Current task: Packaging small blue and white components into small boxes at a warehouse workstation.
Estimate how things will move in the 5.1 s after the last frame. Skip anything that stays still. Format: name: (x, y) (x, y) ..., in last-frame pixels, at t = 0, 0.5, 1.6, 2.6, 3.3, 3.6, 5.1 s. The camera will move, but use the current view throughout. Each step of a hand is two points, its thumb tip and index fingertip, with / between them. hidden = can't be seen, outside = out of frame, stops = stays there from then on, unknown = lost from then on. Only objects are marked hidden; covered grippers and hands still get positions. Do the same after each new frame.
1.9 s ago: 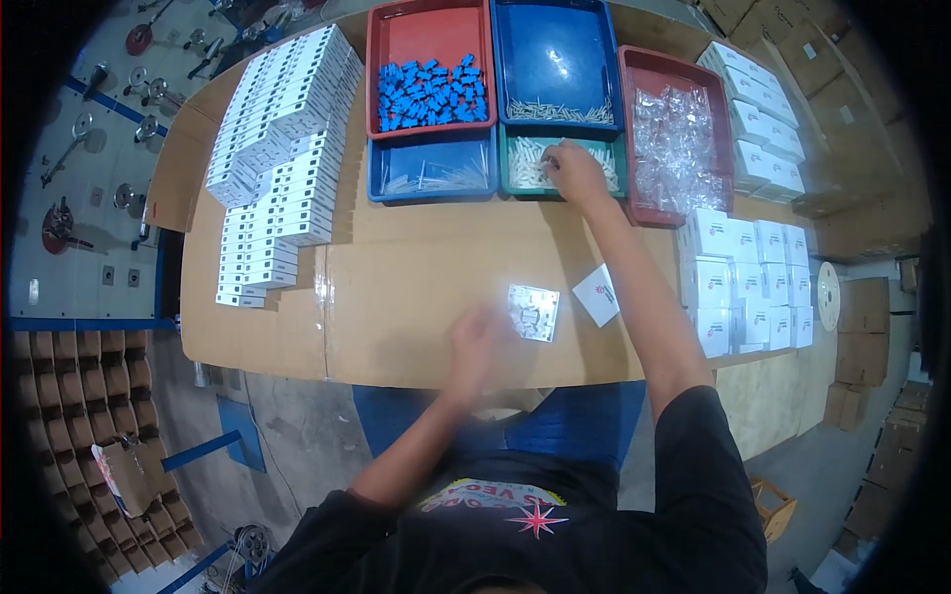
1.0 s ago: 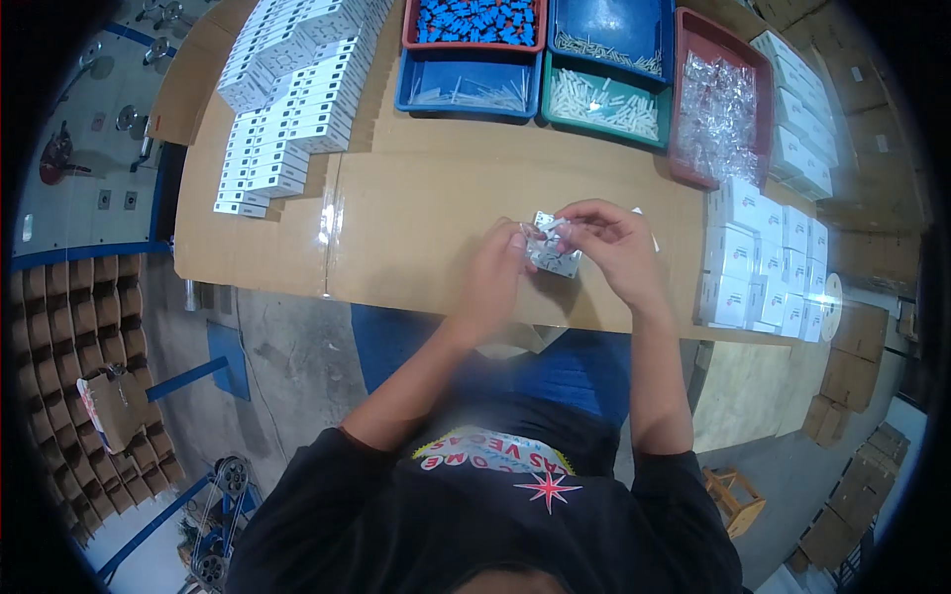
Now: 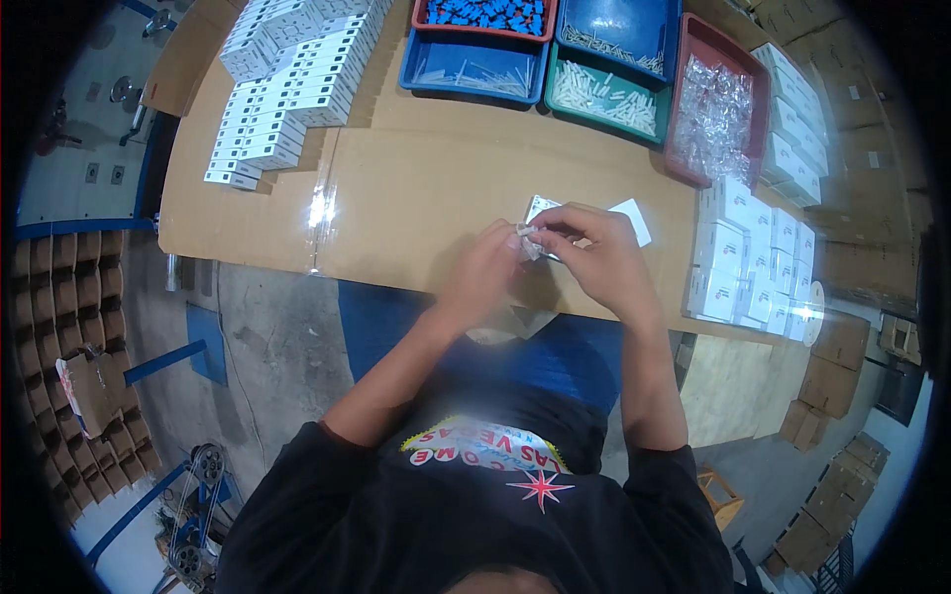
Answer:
left hand: (514, 235)/(529, 248) (519, 242)/(531, 241) (519, 227)/(538, 218) (518, 228)/(527, 228) (523, 254)/(525, 225) (522, 258)/(533, 228) (508, 244)/(510, 217)
right hand: (544, 233)/(541, 223) (541, 236)/(541, 226) (542, 246)/(544, 233) (552, 233)/(558, 223) (537, 251)/(535, 236) (535, 252)/(539, 242) (615, 56)/(613, 52)

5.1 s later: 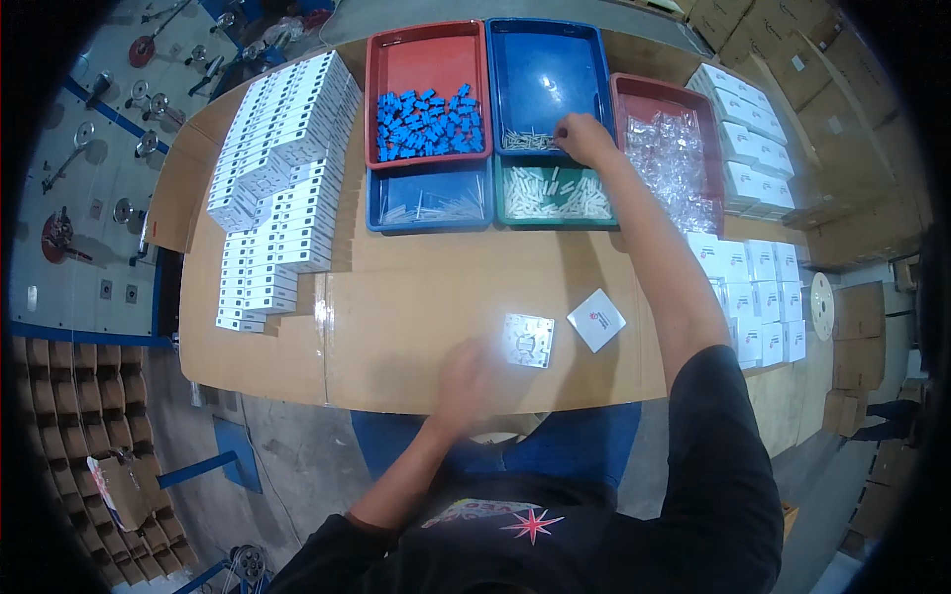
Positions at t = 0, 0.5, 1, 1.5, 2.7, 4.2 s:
small clear plastic bag: hidden hidden (508, 324) (510, 336) (483, 341) (470, 349)
small metal screw: hidden (572, 137) (532, 296) hidden hidden hidden
left hand: (491, 358)/(489, 334) (490, 340)/(487, 313) (508, 335)/(503, 309) (511, 342)/(507, 314) (471, 342)/(485, 330) (453, 348)/(467, 342)
right hand: (558, 141)/(556, 137) (570, 141)/(571, 140) (541, 295)/(540, 288) (529, 336)/(532, 329) (496, 248)/(496, 238) (502, 351)/(503, 342)

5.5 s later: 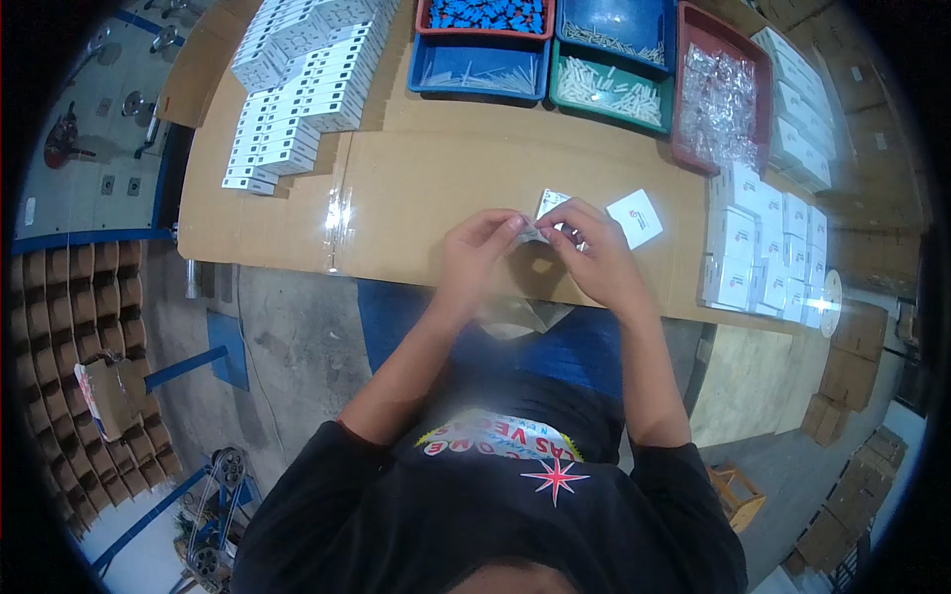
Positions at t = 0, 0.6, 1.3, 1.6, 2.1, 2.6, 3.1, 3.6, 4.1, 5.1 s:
small clear plastic bag: (530, 233) (537, 245) (543, 258) (546, 263) (549, 282) (558, 233) stops
left hand: (514, 223)/(518, 211) (526, 232)/(530, 224) (533, 243)/(537, 236) (534, 248)/(541, 241) (542, 272)/(544, 269) (546, 245)/(539, 216) (548, 233)/(547, 213) (550, 236)/(550, 219) stops
right hand: (550, 231)/(544, 223) (556, 239)/(555, 234) (555, 251)/(556, 243) (554, 254)/(557, 251) (554, 275)/(556, 274) (582, 227)/(580, 223) (574, 225)/(575, 217) (572, 223)/(581, 220) (566, 224)/(575, 219) (569, 225)/(573, 223)

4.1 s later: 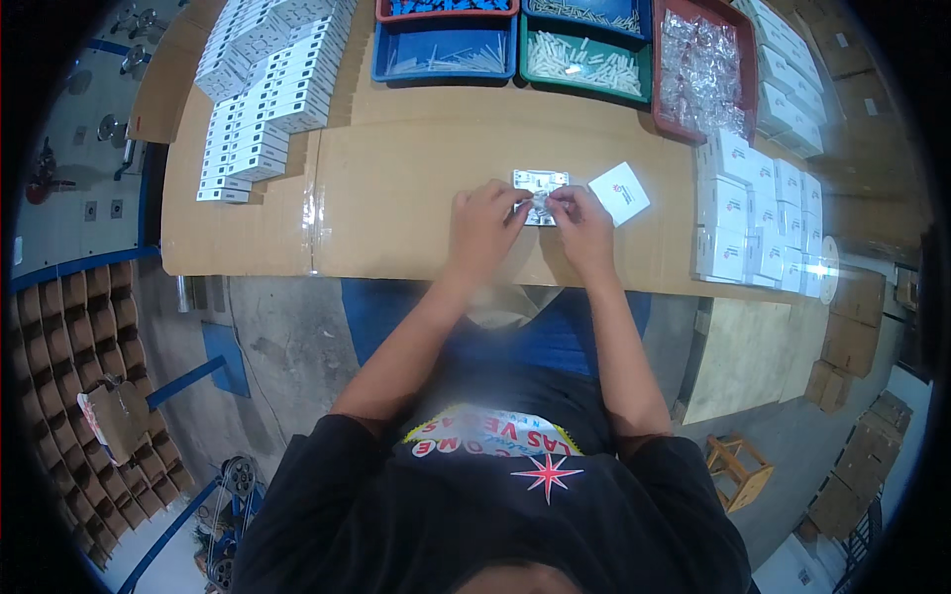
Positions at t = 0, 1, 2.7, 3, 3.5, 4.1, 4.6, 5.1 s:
small blue connector: hidden hidden hidden hidden hidden outside (553, 96) (552, 168)
left hand: (527, 209)/(527, 198) (530, 215)/(529, 203) (505, 213)/(496, 195) (473, 226)/(472, 213) (473, 224)/(476, 211) (474, 222)/(475, 209) (505, 235)/(488, 194) (524, 229)/(506, 170)
right hand: (548, 204)/(556, 198) (550, 205)/(554, 203) (560, 154)/(556, 140) (524, 39)/(524, 32) (511, 5)/(502, 3) (508, 6)/(508, 0) (563, 96)/(550, 77) (551, 184)/(550, 157)

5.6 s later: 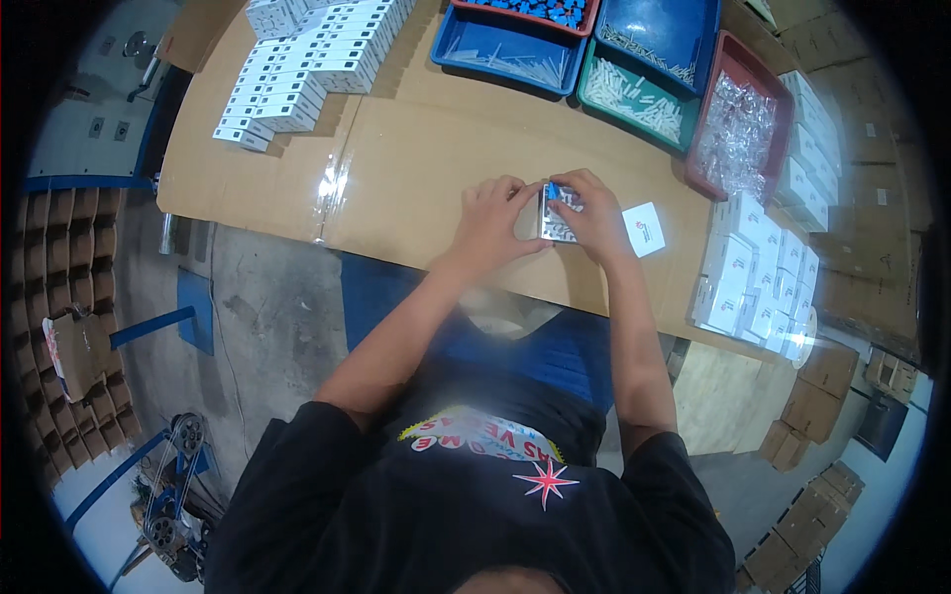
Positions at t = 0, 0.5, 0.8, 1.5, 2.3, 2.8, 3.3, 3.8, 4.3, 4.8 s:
square white lid with logo: (642, 230) (642, 230) (642, 230) (642, 230) (640, 233) (644, 228) (602, 213) (613, 211) (629, 229) (657, 203)
left hand: (543, 245)/(540, 185) (544, 246)/(542, 185) (544, 246)/(543, 185) (545, 246)/(547, 206) (540, 245)/(537, 181) (540, 242)/(538, 181) (537, 245)/(534, 177) (548, 225)/(550, 181) (514, 183)/(558, 178) (523, 188)/(566, 186)
right hand: (555, 203)/(556, 181) (556, 206)/(555, 185) (555, 205)/(557, 184) (555, 204)/(553, 188) (650, 260)/(629, 211) (640, 255)/(639, 202) (582, 243)/(599, 188) (583, 255)/(598, 187) (596, 280)/(618, 190) (631, 245)/(648, 155)

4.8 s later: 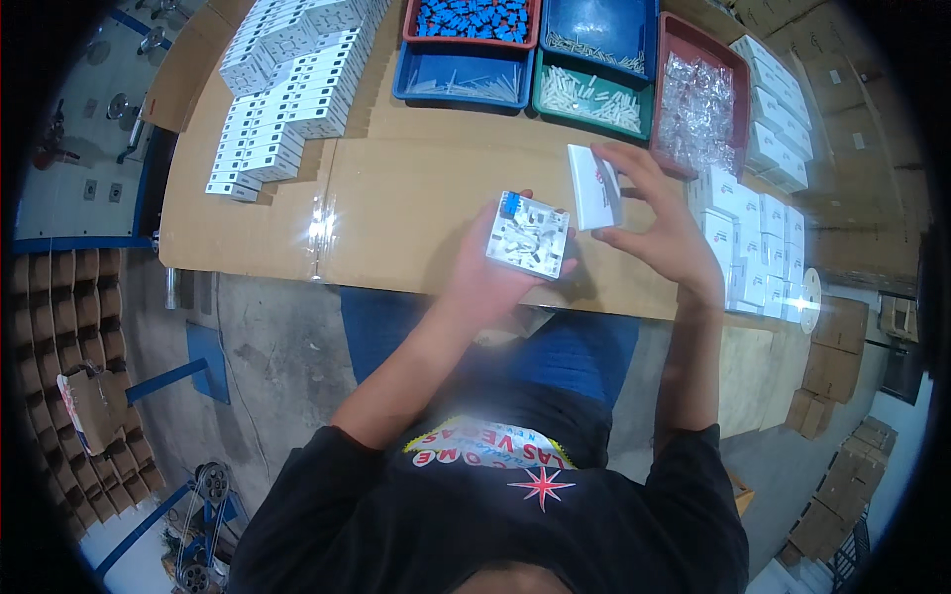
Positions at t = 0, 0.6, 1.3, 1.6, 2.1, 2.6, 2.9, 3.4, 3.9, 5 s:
square white box base with components: (528, 235) (536, 272) (533, 271) (521, 247) (533, 274) (534, 275) (534, 276) (534, 277) (531, 277) (530, 265)
square white lid with logo: (594, 187) (548, 234) (544, 242) (557, 233) (547, 239) (548, 239) (545, 240) (544, 243) (534, 243) (530, 297)
left hand: (492, 202)/(532, 193) (513, 204)/(565, 206) (508, 208)/(559, 209) (506, 205)/(559, 206) (508, 207)/(558, 209) (507, 209)/(559, 211) (508, 207)/(559, 211) (508, 209)/(559, 212) (530, 237)/(549, 222) (515, 279)/(535, 254)
right hand: (598, 235)/(597, 147) (585, 256)/(521, 219) (549, 292)/(532, 221) (564, 282)/(549, 210) (560, 284)/(537, 219) (560, 286)/(540, 219) (557, 284)/(536, 220) (553, 289)/(535, 225) (546, 280)/(541, 210) (544, 296)/(542, 300)

